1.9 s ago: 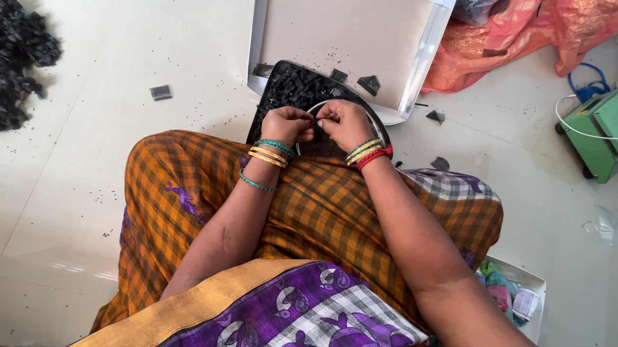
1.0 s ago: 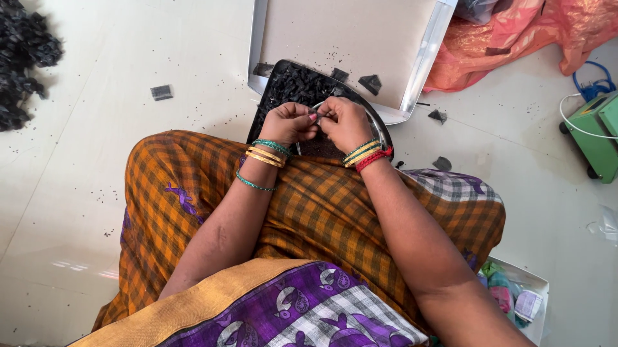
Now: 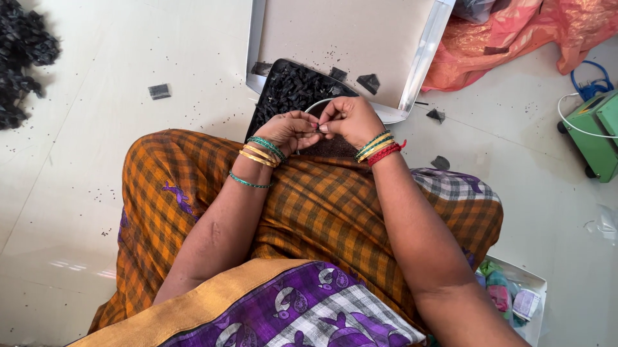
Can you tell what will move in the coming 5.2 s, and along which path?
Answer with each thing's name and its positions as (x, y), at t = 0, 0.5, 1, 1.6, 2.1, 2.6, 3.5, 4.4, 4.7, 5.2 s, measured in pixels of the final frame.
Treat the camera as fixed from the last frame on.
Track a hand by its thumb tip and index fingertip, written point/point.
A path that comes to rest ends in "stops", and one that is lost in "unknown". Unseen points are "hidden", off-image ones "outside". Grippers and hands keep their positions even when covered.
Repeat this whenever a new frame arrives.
small black mesh fabric piece: (319, 128) (316, 133) (318, 132) (319, 121) (313, 110) (309, 108) (312, 125) (316, 114) (315, 112) (313, 121)
left hand: (312, 123)/(314, 120) (313, 130)/(310, 122) (313, 130)/(311, 123) (312, 125)/(317, 118) (310, 114)/(315, 108) (306, 110)/(312, 107) (313, 127)/(314, 130) (316, 117)/(314, 118) (317, 120)/(318, 117) (315, 121)/(317, 129)
right hand: (323, 127)/(324, 122) (320, 135)/(315, 127) (319, 137)/(309, 123) (323, 120)/(322, 117) (317, 109)/(315, 106) (315, 111)/(314, 110) (317, 129)/(310, 119) (318, 107)/(327, 114) (316, 102)/(322, 120) (319, 117)/(321, 119)

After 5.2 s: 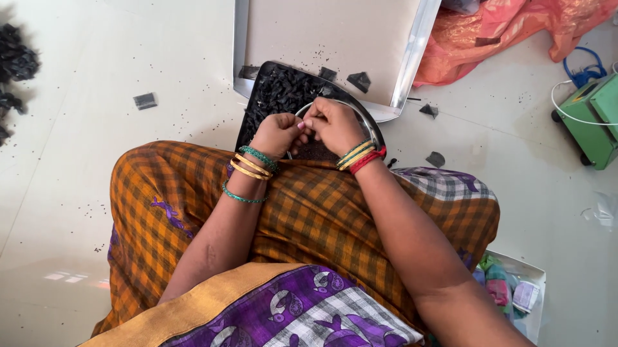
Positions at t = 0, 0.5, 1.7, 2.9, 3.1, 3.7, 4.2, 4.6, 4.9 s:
left hand: (304, 123)/(306, 131) (303, 117)/(303, 118) (255, 68)/(259, 60) (296, 125)/(292, 130) (298, 129)/(300, 127) (294, 131)/(291, 130) (295, 131)/(289, 132) (296, 131)/(295, 131) (291, 127)/(294, 127)
right hand: (307, 120)/(310, 122) (306, 101)/(309, 129) (356, 96)/(341, 81) (310, 125)/(307, 121) (307, 135)/(306, 130) (311, 159)/(315, 151) (310, 125)/(312, 122) (300, 137)/(298, 138) (301, 131)/(297, 125)

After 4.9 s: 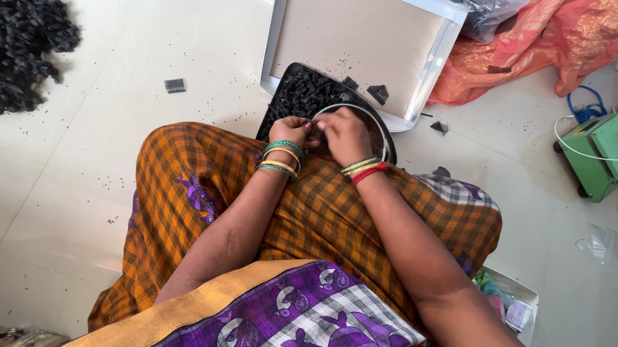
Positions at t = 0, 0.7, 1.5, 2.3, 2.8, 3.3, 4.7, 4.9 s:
left hand: (309, 123)/(312, 123) (307, 125)/(310, 122) (317, 124)/(316, 120) (308, 129)/(298, 110) (316, 134)/(318, 127) (321, 126)/(327, 113) (321, 139)/(323, 143) (317, 131)/(318, 138)
right hand: (322, 124)/(319, 118) (328, 125)/(330, 122) (325, 125)/(323, 120) (317, 136)/(312, 126) (322, 126)/(320, 125) (328, 117)/(331, 113) (328, 137)/(323, 135) (326, 128)/(323, 127)

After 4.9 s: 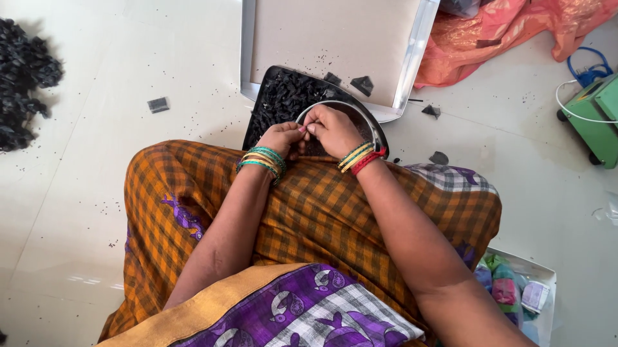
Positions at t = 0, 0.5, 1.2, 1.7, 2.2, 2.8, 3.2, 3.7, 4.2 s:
small black mesh fabric piece: (305, 129) (302, 127) (300, 125) (296, 111) (293, 114) hidden hidden hidden hidden
small black mesh fabric piece: (362, 85) (362, 85) (362, 85) (362, 85) (362, 85) (360, 92) (359, 97) stops
left hand: (304, 130)/(306, 137) (299, 119)/(305, 129) (304, 126)/(305, 135) (294, 118)/(295, 127) (293, 119)/(296, 131) (278, 118)/(275, 122) (287, 119)/(277, 108) (288, 118)/(287, 119) (289, 118)/(289, 120)
right hand: (310, 126)/(308, 126) (308, 125)/(305, 122) (304, 116)/(307, 128) (301, 109)/(298, 101) (298, 105)/(301, 121) (353, 84)/(353, 88) (367, 107)/(364, 99) (373, 109)/(361, 97) (370, 108)/(350, 98)

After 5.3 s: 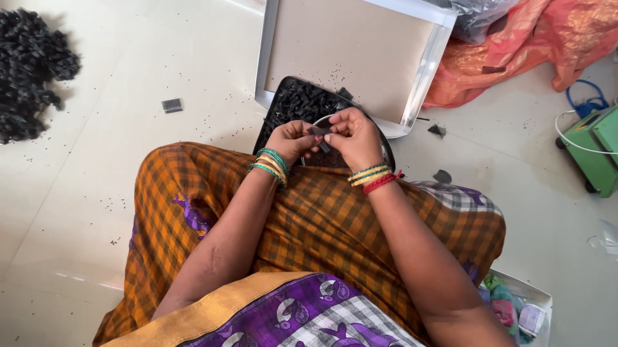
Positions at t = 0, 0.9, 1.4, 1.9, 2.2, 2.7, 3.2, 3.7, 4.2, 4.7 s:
left hand: (320, 141)/(320, 133) (318, 134)/(320, 133) (313, 133)/(309, 130) (312, 131)/(307, 132) (311, 131)/(302, 132) (312, 134)/(312, 132) (310, 136)/(311, 133) (305, 135)/(306, 132) stops
right hand: (327, 136)/(334, 123) (324, 132)/(326, 133) (325, 132)/(332, 127) (325, 133)/(330, 125) (322, 134)/(325, 131) (323, 135)/(325, 131) (324, 163)/(327, 156) (336, 139)/(336, 142) (327, 130)/(320, 119) (318, 142)/(316, 132)

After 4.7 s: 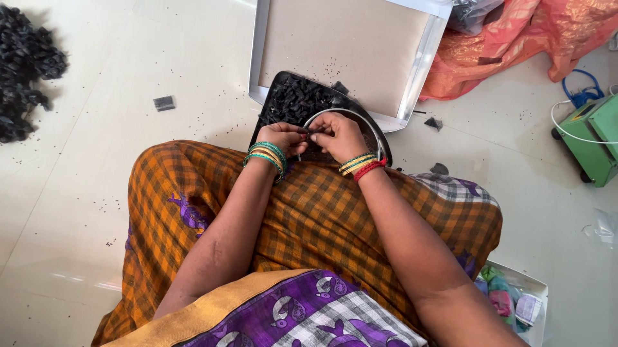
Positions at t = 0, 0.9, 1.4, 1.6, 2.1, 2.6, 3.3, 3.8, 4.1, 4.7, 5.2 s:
left hand: (302, 134)/(302, 131) (308, 132)/(307, 125) (310, 132)/(306, 128) (307, 132)/(300, 129) (312, 139)/(310, 130) (314, 136)/(313, 132) (316, 128)/(323, 131) (302, 120)/(305, 129) (309, 131)/(310, 139) (319, 136)/(320, 145) (311, 135)/(313, 142)
right hand: (314, 138)/(312, 127) (317, 132)/(315, 117) (314, 133)/(319, 129) (314, 137)/(309, 123) (319, 146)/(317, 139) (319, 137)/(319, 136) (316, 126)/(317, 120) (329, 116)/(327, 113) (317, 135)/(309, 125) (323, 137)/(317, 135) (320, 145)/(310, 127)

